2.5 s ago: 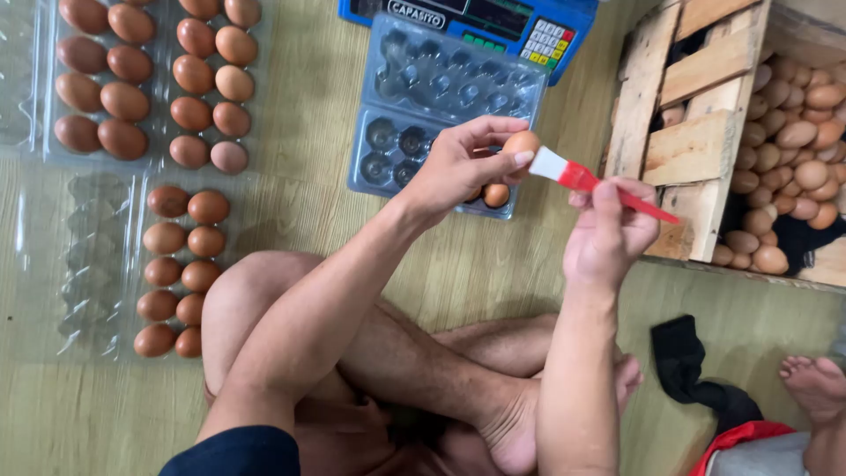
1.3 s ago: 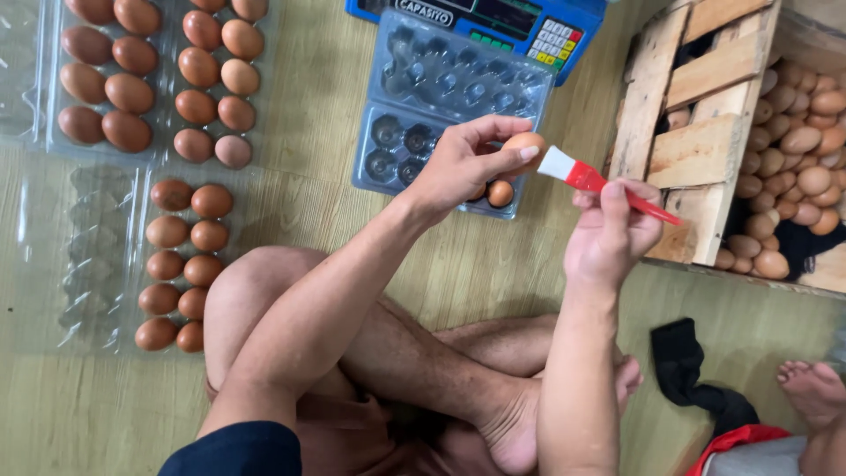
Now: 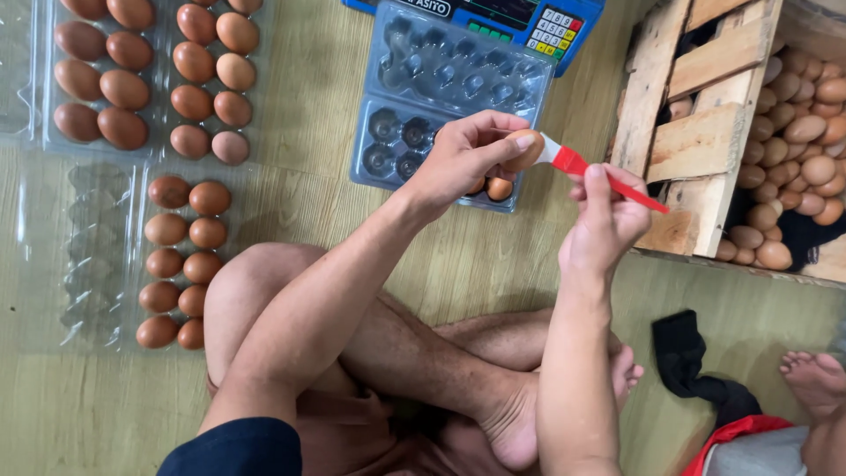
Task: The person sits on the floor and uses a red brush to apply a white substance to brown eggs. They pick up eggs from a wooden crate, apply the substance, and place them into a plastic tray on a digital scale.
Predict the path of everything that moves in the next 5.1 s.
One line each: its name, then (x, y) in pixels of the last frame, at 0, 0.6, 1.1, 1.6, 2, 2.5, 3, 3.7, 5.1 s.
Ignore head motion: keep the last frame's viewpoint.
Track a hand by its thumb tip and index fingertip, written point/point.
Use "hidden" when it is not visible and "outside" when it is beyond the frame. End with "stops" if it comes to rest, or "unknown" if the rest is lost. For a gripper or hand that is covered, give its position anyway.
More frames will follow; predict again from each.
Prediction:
red brush with white bristles: (592, 173) (600, 175) (603, 179) (603, 177) (601, 175) (608, 178) (676, 207) (674, 200) (553, 192)
brown egg: (522, 149) (531, 152) (470, 113) (448, 106) (433, 119) (417, 133) stops
brown egg: hidden hidden hidden hidden hidden hidden outside outside (495, 146)
left hand: (530, 146)/(529, 136) (531, 155)/(530, 132) (486, 120)/(473, 94) (467, 111)/(448, 88) (434, 140)/(420, 111) (423, 151)/(409, 118) (530, 69)/(505, 37) outside (489, 133)/(475, 136)
right hand: (594, 169)/(604, 170) (603, 170)/(609, 171) (608, 175)/(614, 177) (609, 174)/(612, 174) (604, 168)/(613, 168) (607, 166)/(615, 169) (687, 201)/(685, 202) (687, 202)/(678, 200) (551, 185)/(560, 184)

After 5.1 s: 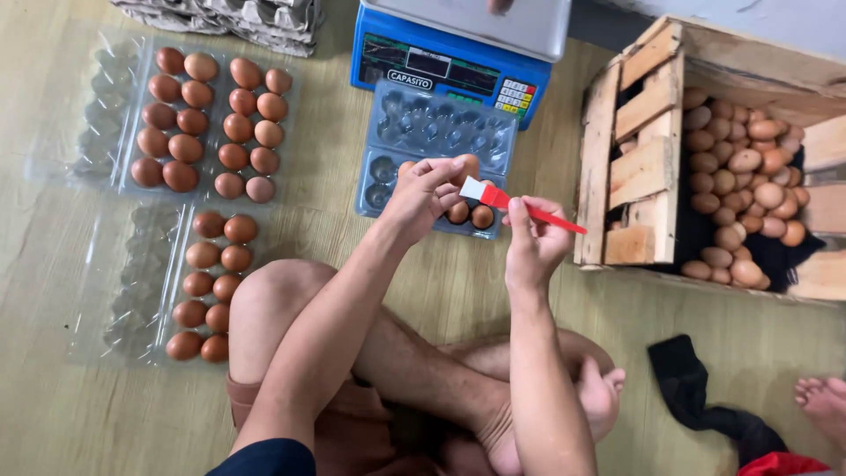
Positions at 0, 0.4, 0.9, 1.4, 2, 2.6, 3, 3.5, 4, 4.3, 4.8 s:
red brush with white bristles: (518, 205) (528, 196) (528, 227) (534, 211) (534, 208) (548, 203) (547, 207) (550, 203) (548, 203) (545, 204) (535, 208)
brown egg: (465, 168) (477, 170) (476, 195) (479, 173) (474, 183) (478, 190) (475, 186) (476, 189) (474, 185) stops
left hand: (463, 164)/(455, 169) (478, 168)/(473, 159) (468, 189)/(471, 176) (474, 176)/(480, 159) (481, 184)/(486, 162) (477, 189)/(483, 171) (474, 185)/(479, 167) (476, 184)/(484, 167) (480, 183)/(478, 163) (474, 181)/(477, 163) (481, 177)/(483, 160)
right hand: (515, 198)/(524, 199) (526, 190)/(535, 191) (524, 221)/(535, 221) (530, 204)/(543, 204) (534, 202)/(544, 202) (545, 197)/(552, 199) (547, 200)/(559, 200) (550, 198)/(555, 199) (545, 198)/(553, 199) (542, 197)/(548, 198) (528, 201)/(540, 201)

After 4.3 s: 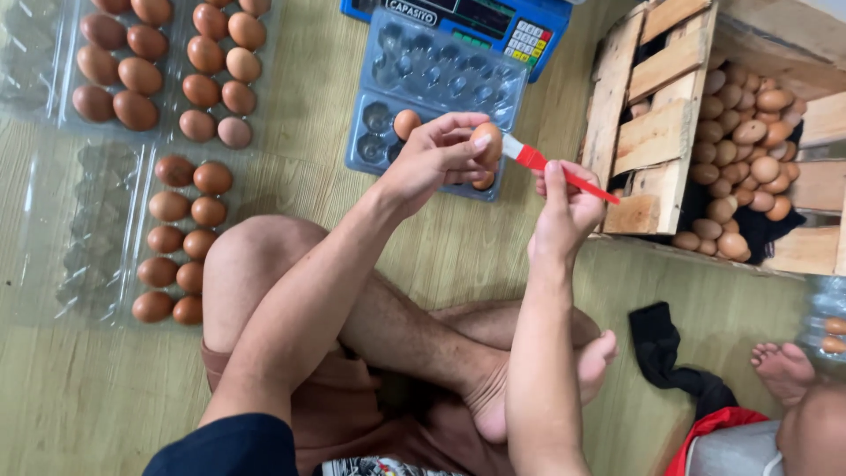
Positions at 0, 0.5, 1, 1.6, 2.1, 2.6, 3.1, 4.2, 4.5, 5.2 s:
right hand: (553, 163)/(559, 164) (540, 166)/(551, 167) (558, 171)/(570, 173) (560, 175)/(570, 174) (573, 167)/(576, 169) (570, 167)/(575, 168) (556, 167)/(560, 169) (560, 165)/(564, 166) (554, 165)/(557, 166) (580, 171)/(583, 171)

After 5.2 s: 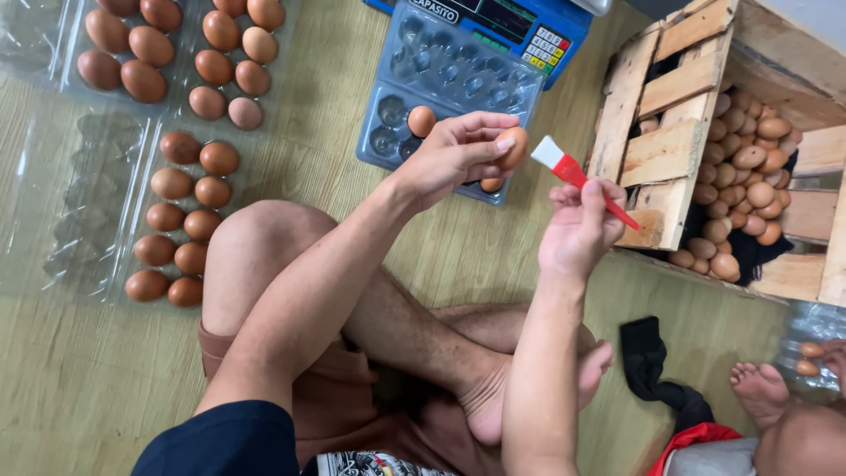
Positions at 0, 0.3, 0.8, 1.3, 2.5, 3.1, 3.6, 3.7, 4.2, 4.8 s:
red brush with white bristles: (583, 182) (568, 182) (571, 184) (569, 185) (571, 190) (561, 183) (571, 188) (566, 179) (577, 186) (576, 186)
right hand: (594, 181)/(596, 181) (575, 179)/(580, 178) (575, 179)/(581, 180) (573, 177)/(575, 179) (582, 185)/(580, 187) (568, 179)/(569, 179) (580, 185)/(582, 185) (571, 173)/(571, 173) (589, 183)/(588, 184) (586, 180)/(589, 181)

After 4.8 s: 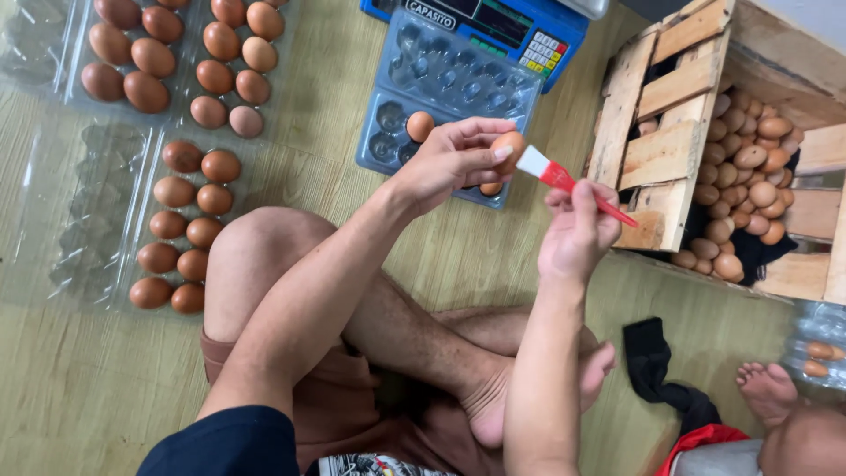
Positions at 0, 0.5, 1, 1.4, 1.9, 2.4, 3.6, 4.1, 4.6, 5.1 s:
right hand: (583, 183)/(587, 184) (590, 190)/(590, 190) (583, 187)/(586, 188) (563, 182)/(566, 183) (566, 183)/(569, 185) (564, 184)/(567, 185) (565, 182)/(568, 185) (583, 189)/(586, 192) (568, 181)/(572, 184) (572, 181)/(574, 183)

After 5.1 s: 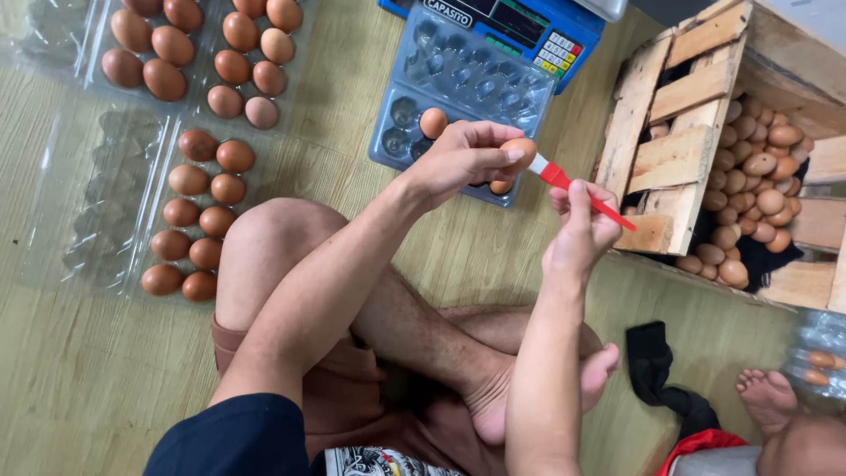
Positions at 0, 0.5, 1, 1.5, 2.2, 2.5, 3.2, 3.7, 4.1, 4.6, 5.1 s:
red brush with white bristles: (578, 192) (579, 196) (576, 194) (577, 194) (579, 190) (574, 192) (557, 222) (552, 232) (564, 219) (574, 207) (545, 193)
brown egg: (517, 155) (515, 158) (513, 161) (516, 157) (519, 159) (515, 161) (492, 195) (487, 217) (414, 130) (430, 161) (430, 161)
left hand: (518, 162)/(522, 146) (521, 160)/(524, 144) (522, 160)/(526, 145) (521, 160)/(526, 143) (526, 160)/(530, 145) (513, 153)/(520, 137) (489, 182)/(494, 173) (483, 203)/(486, 190) (426, 135)/(404, 104) (446, 143)/(388, 83) (581, 41)/outside
right hand: (578, 183)/(580, 185) (586, 190)/(589, 191) (582, 185)/(582, 187) (586, 189)/(589, 192) (580, 182)/(583, 185) (579, 184)/(580, 186) (554, 212)/(554, 215) (547, 221)/(546, 222) (562, 210)/(559, 212) (573, 196)/(567, 197) (545, 186)/(538, 190)

